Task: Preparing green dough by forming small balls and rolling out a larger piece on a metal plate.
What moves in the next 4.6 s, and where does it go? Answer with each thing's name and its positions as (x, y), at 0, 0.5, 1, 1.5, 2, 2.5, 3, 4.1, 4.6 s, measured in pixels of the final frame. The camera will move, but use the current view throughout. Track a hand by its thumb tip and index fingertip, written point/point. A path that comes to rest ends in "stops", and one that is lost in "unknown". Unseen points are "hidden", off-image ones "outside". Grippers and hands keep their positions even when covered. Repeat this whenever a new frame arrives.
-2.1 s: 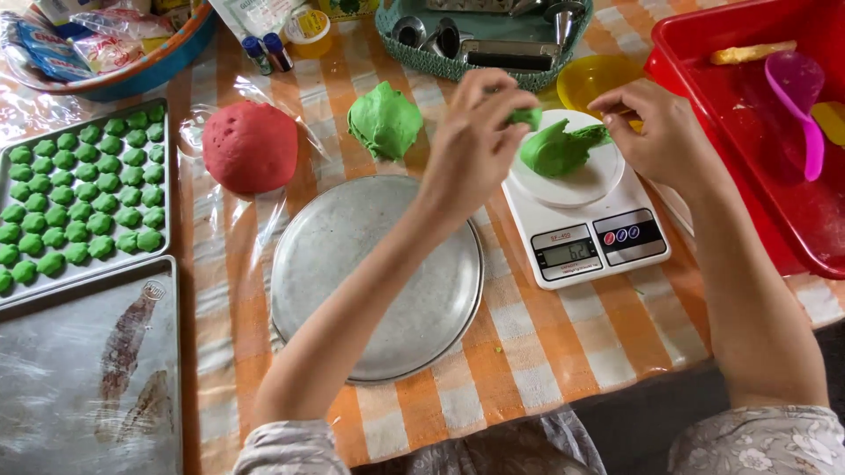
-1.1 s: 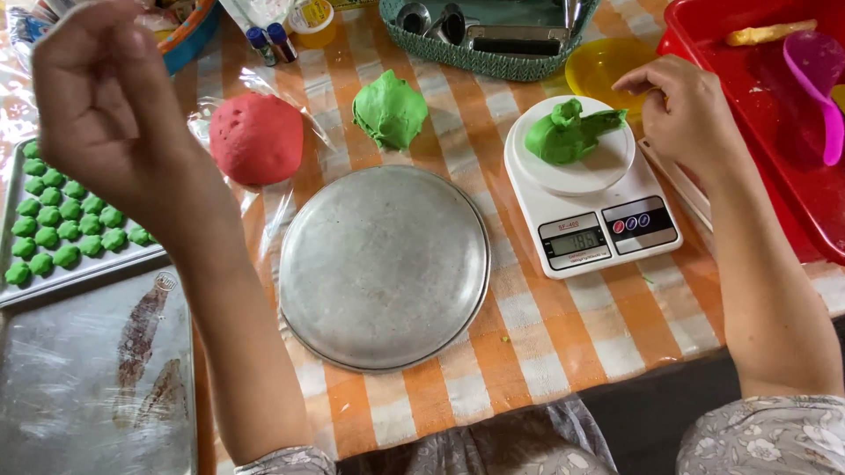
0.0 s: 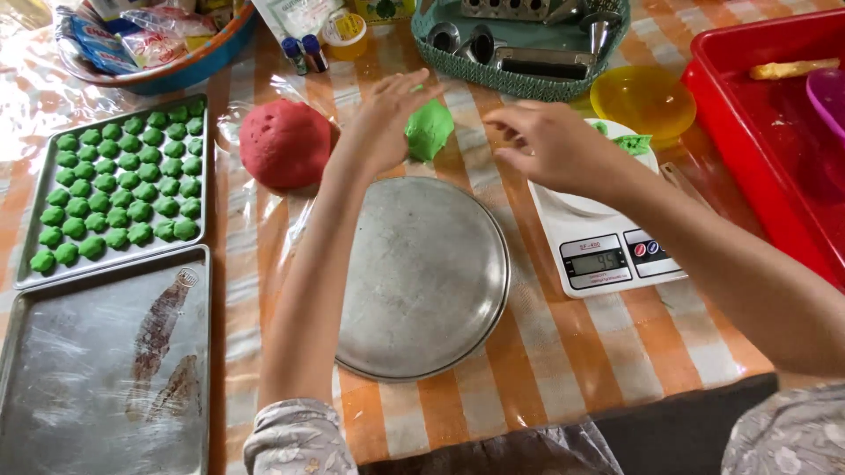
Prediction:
rough green dough lump: (425, 128) (413, 123) (411, 123) (407, 123) (409, 124) (408, 125) (407, 125) (403, 120) (403, 120)
left hand: (377, 127)/(436, 84) (437, 145)/(425, 117) (412, 140)/(412, 98) (413, 143)/(413, 98) (415, 145)/(414, 99) (417, 146)/(413, 97) (415, 150)/(407, 93) (601, 155)/(605, 154) (595, 147)/(603, 139)
right hand: (499, 153)/(486, 117) (434, 134)/(440, 125) (631, 108)/(647, 86) (720, 89)/(691, 104) (689, 109)/(671, 128) (674, 115)/(651, 123) (671, 125)/(641, 128) (619, 162)/(625, 130) (602, 160)/(616, 135)

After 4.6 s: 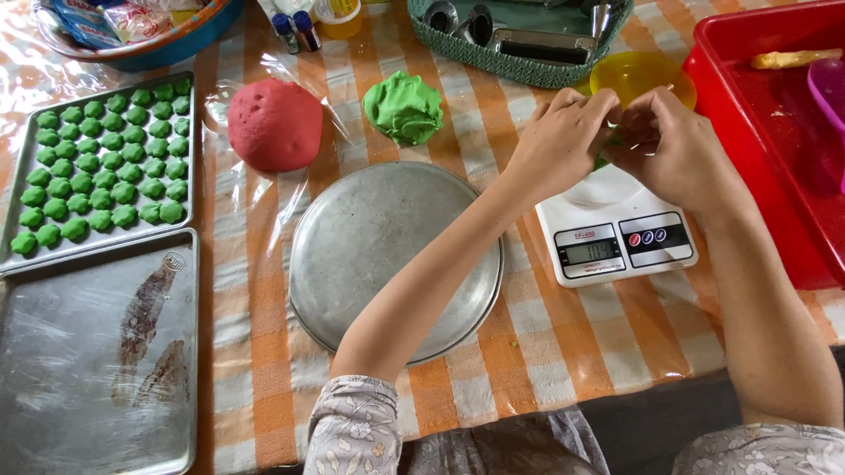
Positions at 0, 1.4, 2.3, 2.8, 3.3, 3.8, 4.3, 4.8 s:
small pinch of green dough: hidden hidden hidden hidden (672, 94) (577, 174) (557, 191) hidden
left hand: (597, 137)/(605, 129) (521, 88)/(526, 71) outside (262, 17)/(256, 7) (487, 112)/(500, 115) (552, 183)/(574, 166) (541, 191)/(557, 186) (390, 114)/(421, 72)
right hand: (604, 150)/(619, 125) (633, 134)/(608, 115) (740, 66)/(717, 63) (600, 150)/(594, 112) (688, 87)/(687, 69) (581, 187)/(587, 152) (561, 200)/(558, 167) (557, 176)/(569, 99)

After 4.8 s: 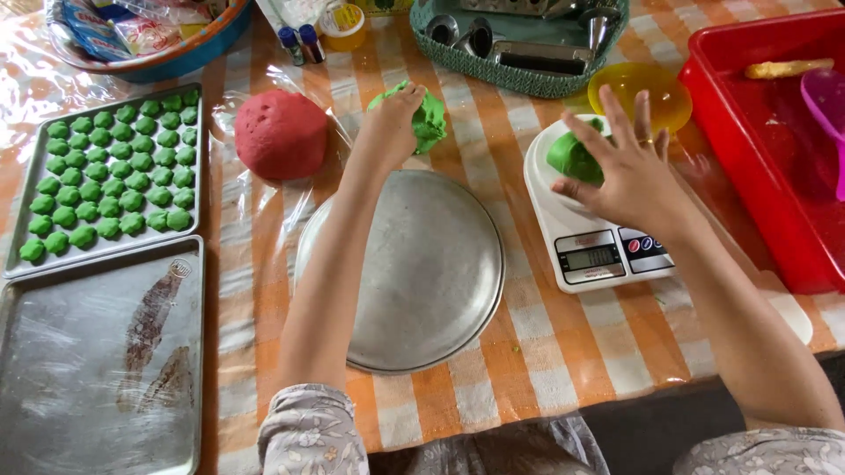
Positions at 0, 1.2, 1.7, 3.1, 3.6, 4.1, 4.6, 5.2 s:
green dough portion: (574, 154) (389, 236) (417, 248) hidden hidden (409, 251) (423, 268) (420, 267)
left hand: (392, 127)/(422, 86) (373, 299)/(364, 215) (370, 294)/(361, 216) (377, 304)/(362, 232) (370, 299)/(361, 216) (369, 301)/(365, 216) stops
right hand: (554, 186)/(565, 112) (358, 212)/(337, 199) (407, 226)/(402, 210) (338, 239)/(336, 190) (337, 221)/(335, 155) (354, 224)/(361, 154) (401, 273)/(386, 223) (415, 272)/(399, 225)

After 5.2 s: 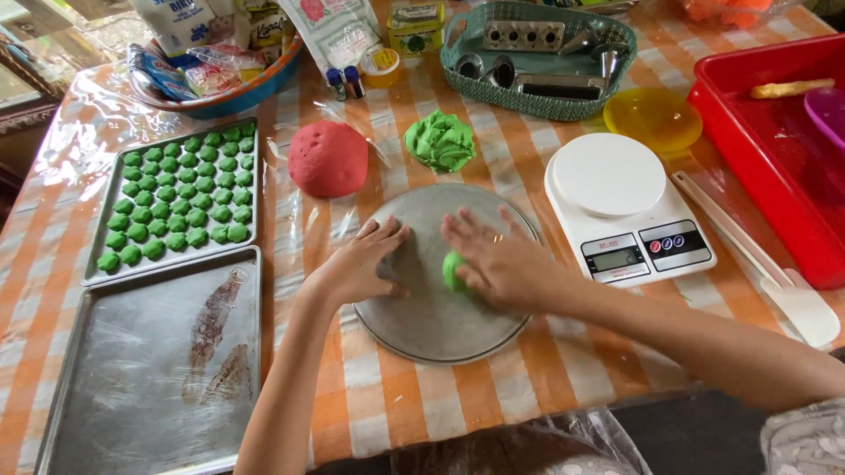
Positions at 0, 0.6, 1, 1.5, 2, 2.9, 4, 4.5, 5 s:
green dough portion: (459, 272) (457, 277) (450, 260) (443, 241) (458, 239) hidden hidden (433, 246) (460, 236)
left hand: (413, 300)/(409, 226) (395, 292)/(407, 226) (413, 298)/(405, 236) (410, 299)/(405, 230) (407, 299)/(401, 230) (385, 276)/(380, 251) (394, 289)/(398, 224) (410, 298)/(403, 227) (408, 298)/(400, 225)
right hand: (456, 274)/(440, 233) (453, 308)/(439, 252) (395, 256)/(378, 229) (388, 219)/(391, 179) (416, 238)/(431, 196) (383, 277)/(374, 228) (374, 252)/(360, 217) (385, 219)/(388, 178) (428, 218)/(433, 180)

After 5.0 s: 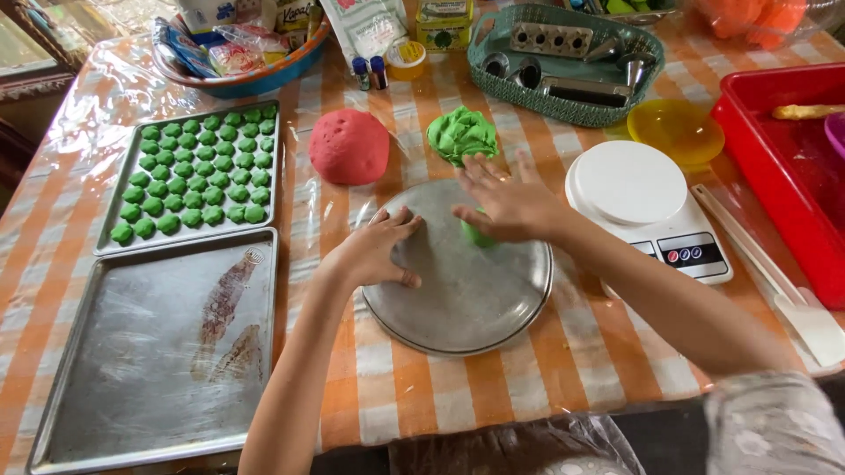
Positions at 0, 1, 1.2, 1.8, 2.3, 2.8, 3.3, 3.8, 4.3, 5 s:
green dough portion: (481, 231) (468, 271) (470, 226) (472, 225) (474, 232) (468, 235) (462, 239) (462, 243) (468, 245) (442, 242)
right hand: (452, 211)/(457, 174) (460, 294)/(441, 242) (430, 200)/(436, 171) (433, 201)/(445, 173) (460, 213)/(454, 193) (447, 233)/(432, 210) (432, 222)/(409, 203) (409, 190)/(392, 210) (453, 262)/(440, 230) (407, 237)/(410, 189)

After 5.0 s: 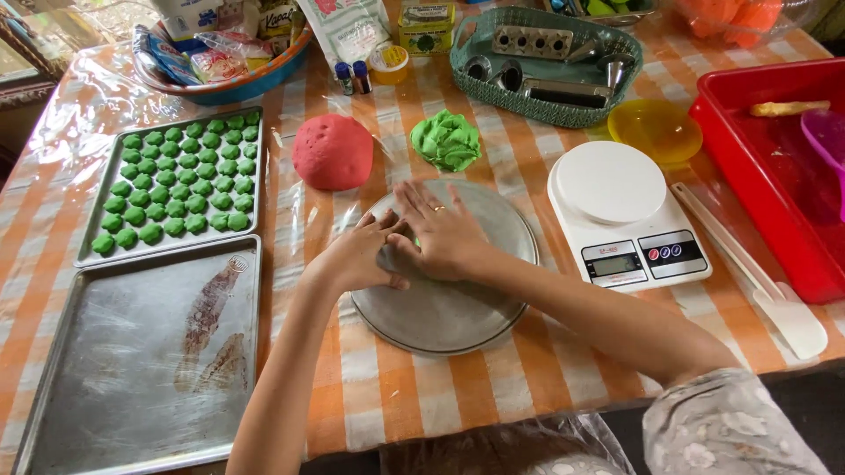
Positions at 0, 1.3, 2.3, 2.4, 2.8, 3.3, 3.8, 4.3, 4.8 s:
green dough portion: (425, 245) (452, 230) stops
steel rolling pin: hidden hidden (448, 239) (447, 232) (446, 232) (445, 241) (429, 204) (440, 220) (452, 247)
left hand: (419, 289)/(410, 224) (407, 255)/(399, 210) (410, 226)/(383, 261) (409, 222)/(387, 256) (407, 214)/(391, 220) (424, 244)/(393, 215) (391, 148)/(376, 139) (406, 218)/(388, 201) (431, 289)/(397, 245)

